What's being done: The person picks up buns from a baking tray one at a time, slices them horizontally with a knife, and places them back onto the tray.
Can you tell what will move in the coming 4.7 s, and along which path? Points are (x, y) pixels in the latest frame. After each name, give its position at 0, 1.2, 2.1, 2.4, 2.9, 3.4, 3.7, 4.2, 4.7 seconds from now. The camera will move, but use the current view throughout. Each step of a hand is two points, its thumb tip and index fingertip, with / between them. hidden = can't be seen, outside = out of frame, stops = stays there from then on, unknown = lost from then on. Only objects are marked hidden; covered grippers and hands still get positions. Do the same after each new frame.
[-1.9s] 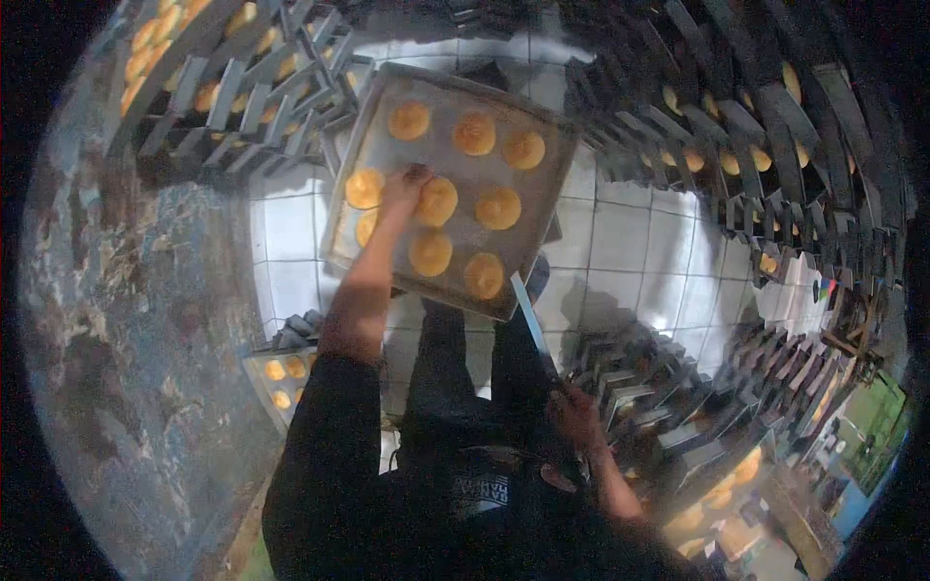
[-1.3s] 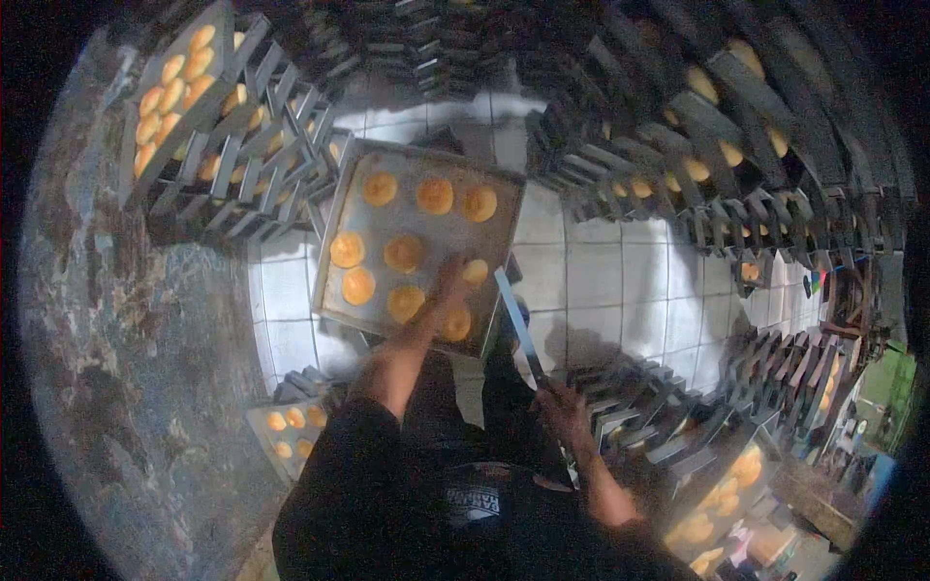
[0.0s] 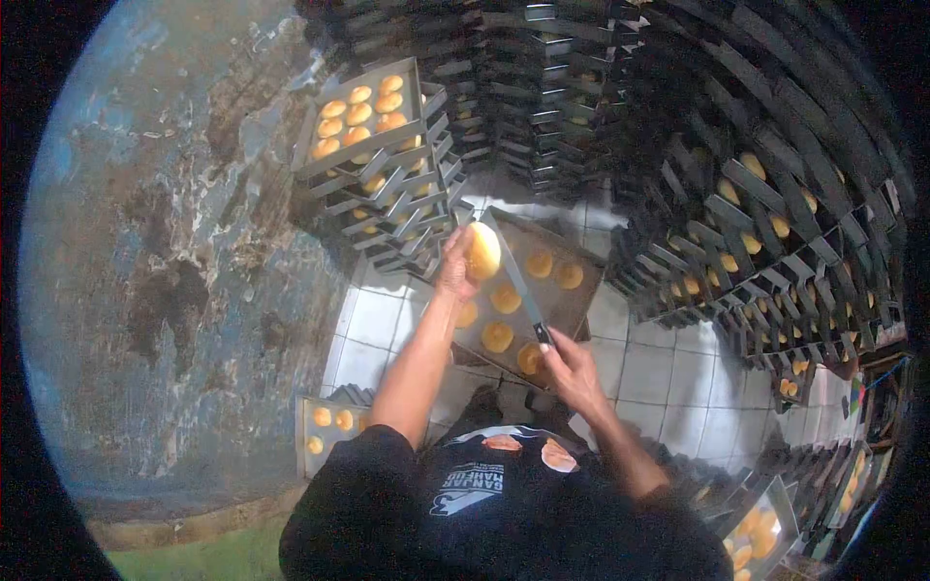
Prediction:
long knife with black handle: (525, 295) (541, 299) (590, 387) (595, 389) (609, 319) (534, 284) (530, 291) (539, 275) (546, 276)
round golden bun: (482, 251) (521, 275) (546, 316) stops
round golden bun: (570, 275) (570, 275) (570, 275) (572, 274) (570, 269) (490, 238) (492, 244) (518, 263) (534, 273)
left hand: (469, 228)/(477, 228) (524, 252)/(524, 250) (551, 293)/(551, 295) (580, 267)/(569, 263) (574, 259)/(567, 255) (464, 209)/(486, 215) (470, 212)/(490, 220) (496, 226)/(512, 237) (529, 238)/(535, 249)
right hand: (545, 344)/(544, 328) (554, 333)/(550, 324) (598, 434)/(604, 420) (606, 429)/(604, 424) (618, 369)/(615, 364) (555, 336)/(557, 314) (548, 343)/(550, 326) (554, 329)/(557, 311) (560, 316)/(561, 301)

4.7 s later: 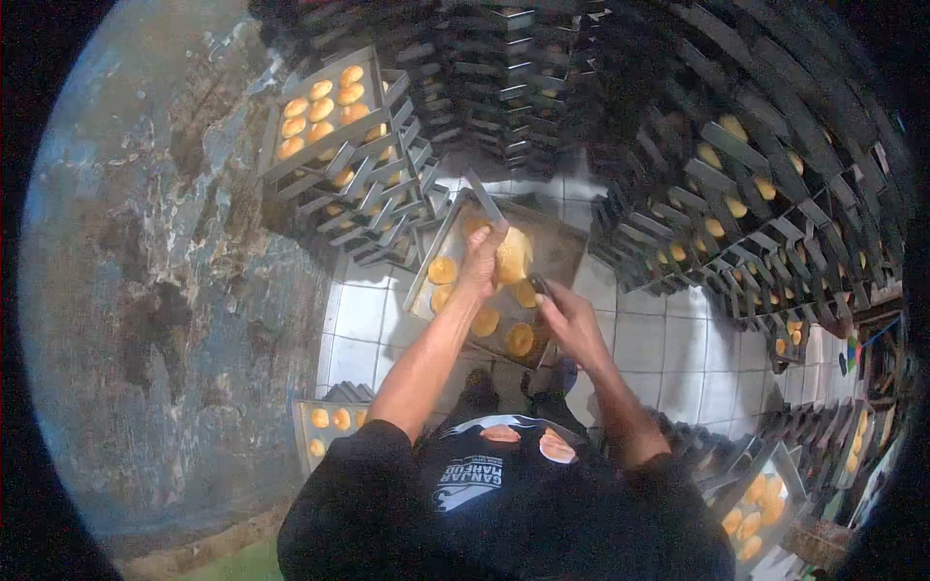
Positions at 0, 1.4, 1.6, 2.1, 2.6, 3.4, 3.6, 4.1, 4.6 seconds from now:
long knife with black handle: (520, 259) (585, 359) (582, 359) (574, 284) (498, 245) (519, 267) (525, 241) (532, 266) (534, 280)
round golden bun: (510, 256) (551, 261) stops
round golden bun: (520, 240) (520, 240) (520, 242) (517, 244) (448, 214) (481, 225) (501, 232) stops
left hand: (500, 221)/(508, 231) (539, 233)/(536, 240) (519, 228)/(504, 219) (527, 236)/(516, 225) (419, 194)/(441, 193) (464, 202)/(474, 202) (486, 209)/(494, 209) stops
right hand: (539, 300)/(539, 283) (606, 400)/(604, 400) (601, 398)/(602, 396) (590, 334)/(588, 331) (525, 300)/(521, 286) (537, 324)/(540, 303) (542, 290)/(541, 275) (549, 305)/(547, 287) (554, 319)/(554, 308)

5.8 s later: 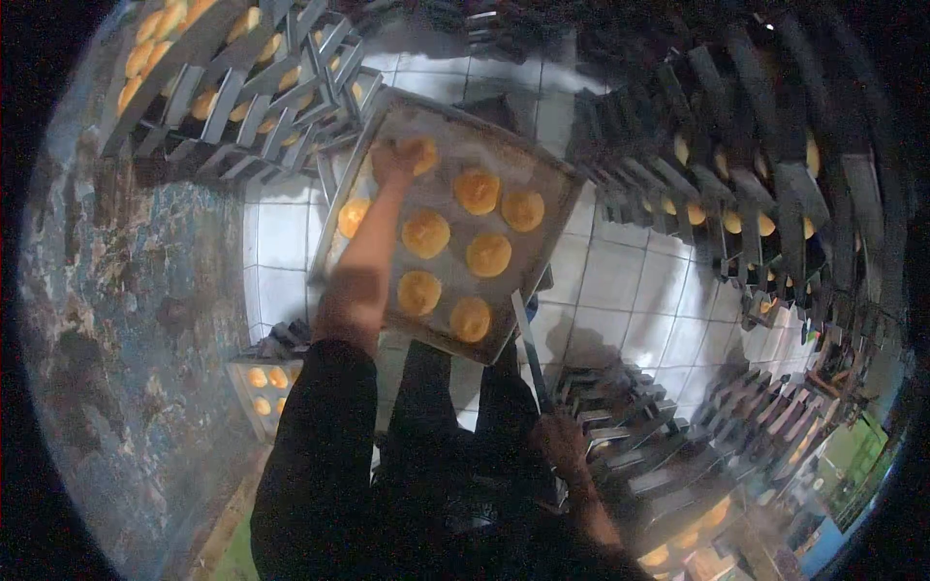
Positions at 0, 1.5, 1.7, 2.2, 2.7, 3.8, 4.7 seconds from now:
long knife with black handle: (532, 356) (441, 481) (461, 465) (464, 451) (464, 412) (534, 369) (360, 448)
metal baking tray of buns: (446, 225) (446, 225) (446, 225) (446, 225) (446, 225) (441, 224) (279, 417)
round golden bun: (416, 155) (340, 276) (423, 323) (431, 297) (424, 249) (250, 432) (250, 432)
left hand: (416, 142)/(398, 135) (233, 338)/(278, 309) (364, 416)/(386, 374) (396, 417)/(403, 384) (393, 307)/(390, 288) (401, 326)/(408, 326) (326, 464)/(333, 459)
right hand: (540, 425)/(547, 424) (488, 528)/(490, 492) (496, 523)/(506, 472) (501, 507)/(501, 454) (498, 458)/(493, 408) (557, 429)/(563, 412) (407, 476)/(411, 470)

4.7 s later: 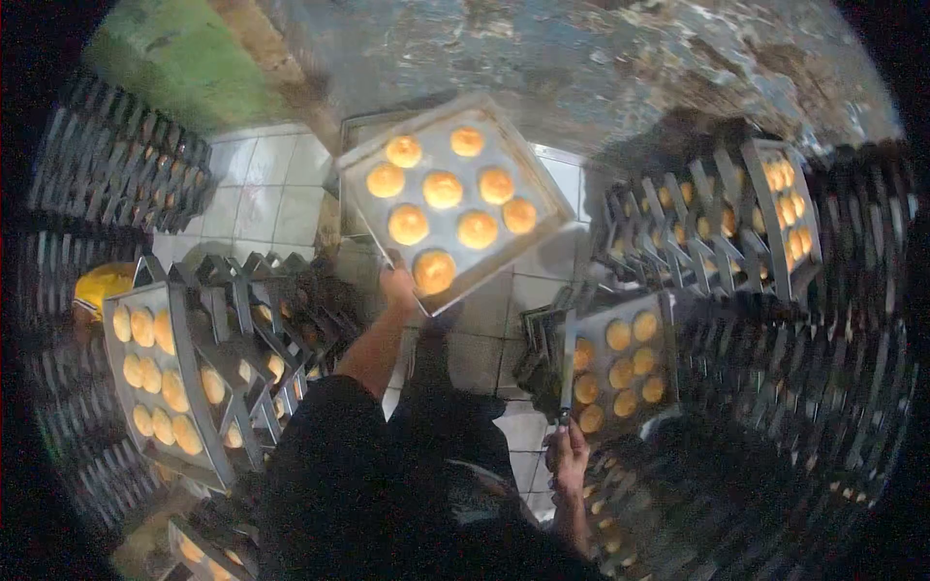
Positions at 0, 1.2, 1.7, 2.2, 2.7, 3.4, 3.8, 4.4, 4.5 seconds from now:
long knife with black handle: (567, 378) (584, 443) (612, 483) (736, 434) (747, 435) (722, 462) (714, 478) (716, 480) (712, 486)
metal baking tray of buns: (453, 199) (417, 173) stops
round golden bun: (586, 389) (586, 389) (594, 399) (727, 387) (750, 374) (729, 432) (722, 444) (714, 454) (719, 447)
left hand: (404, 257)/(404, 263) (605, 378)/(608, 372) (596, 415)/(603, 398) (747, 382)/(739, 375) (768, 361)/(762, 361) (745, 429)/(744, 418) (736, 445)/(735, 431) (726, 457)/(727, 442) (734, 448)/(733, 433)
right hand: (565, 429)/(557, 426) (557, 471)/(553, 469) (585, 510)/(585, 506) (707, 466)/(704, 453) (712, 469)/(718, 455) (680, 498)/(685, 485) (675, 513)/(685, 499) (690, 508)/(697, 492) (681, 523)/(689, 507)

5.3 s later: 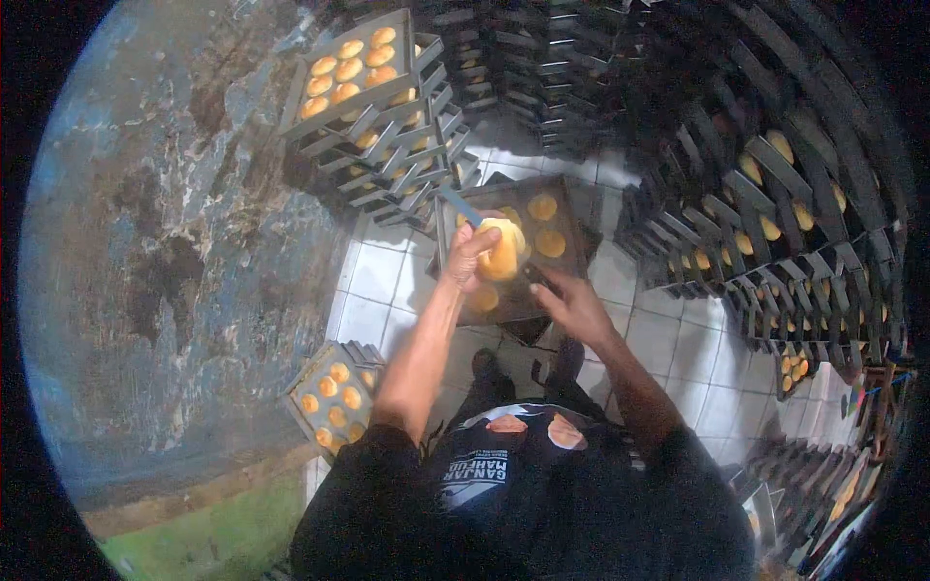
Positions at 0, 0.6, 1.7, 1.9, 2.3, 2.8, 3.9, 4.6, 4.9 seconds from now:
long knife with black handle: (509, 254) (525, 284) (514, 259) (482, 252) (493, 258) (508, 249) (497, 281) (554, 354) (578, 359)
round golden bun: (500, 248) (508, 258) (516, 295) stops
round golden bun: (484, 298) hidden (468, 263) (437, 240) (445, 229) (472, 242) (451, 246) (475, 284) (472, 297)
left hand: (496, 233)/(499, 220) (502, 240)/(502, 237) (465, 255)/(458, 249) (412, 230)/(423, 221) (420, 215)/(427, 206) (461, 224)/(459, 213) (442, 229)/(443, 221) (462, 264)/(470, 268) (503, 268)/(497, 263)
right hand: (537, 289)/(537, 267) (548, 322)/(551, 309) (539, 313)/(543, 297) (514, 306)/(516, 283) (528, 317)/(528, 292) (532, 298)/(532, 277) (530, 323)/(528, 301) (578, 399)/(580, 388) (594, 397)/(598, 386)

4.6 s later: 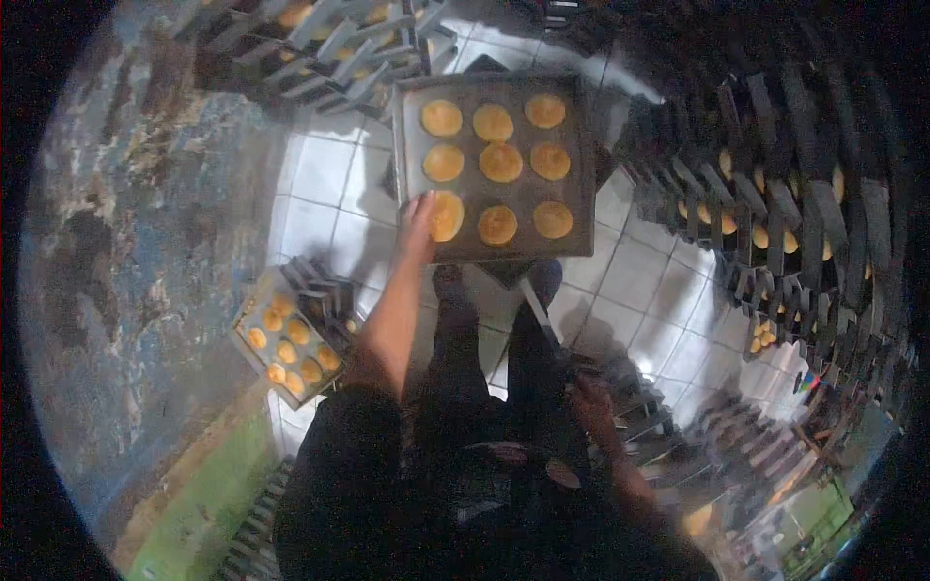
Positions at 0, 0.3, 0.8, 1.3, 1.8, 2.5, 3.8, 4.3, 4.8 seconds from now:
long knife with black handle: (543, 322) (571, 325) (611, 310) (597, 240) (514, 332) (580, 322) (594, 300) (572, 282) (598, 323)
round golden bun: (552, 219) (552, 219) (563, 233) (501, 186) (396, 191) (504, 247) (548, 217) (558, 225) (557, 219)
left hand: (426, 192)/(437, 193) (486, 197)/(476, 187) (570, 244)/(560, 217) (451, 154)/(501, 149) (315, 153)/(378, 142) (464, 188)/(505, 192) (517, 165)/(519, 166) (532, 183)/(554, 183) (558, 161)/(546, 150)
right hand: (569, 389)/(571, 371) (585, 381)/(590, 364) (621, 376)/(621, 364) (618, 350)/(614, 316) (556, 432)/(564, 379) (601, 416)/(605, 358) (604, 344)/(612, 302) (579, 322)/(582, 298) (614, 384)/(615, 370)

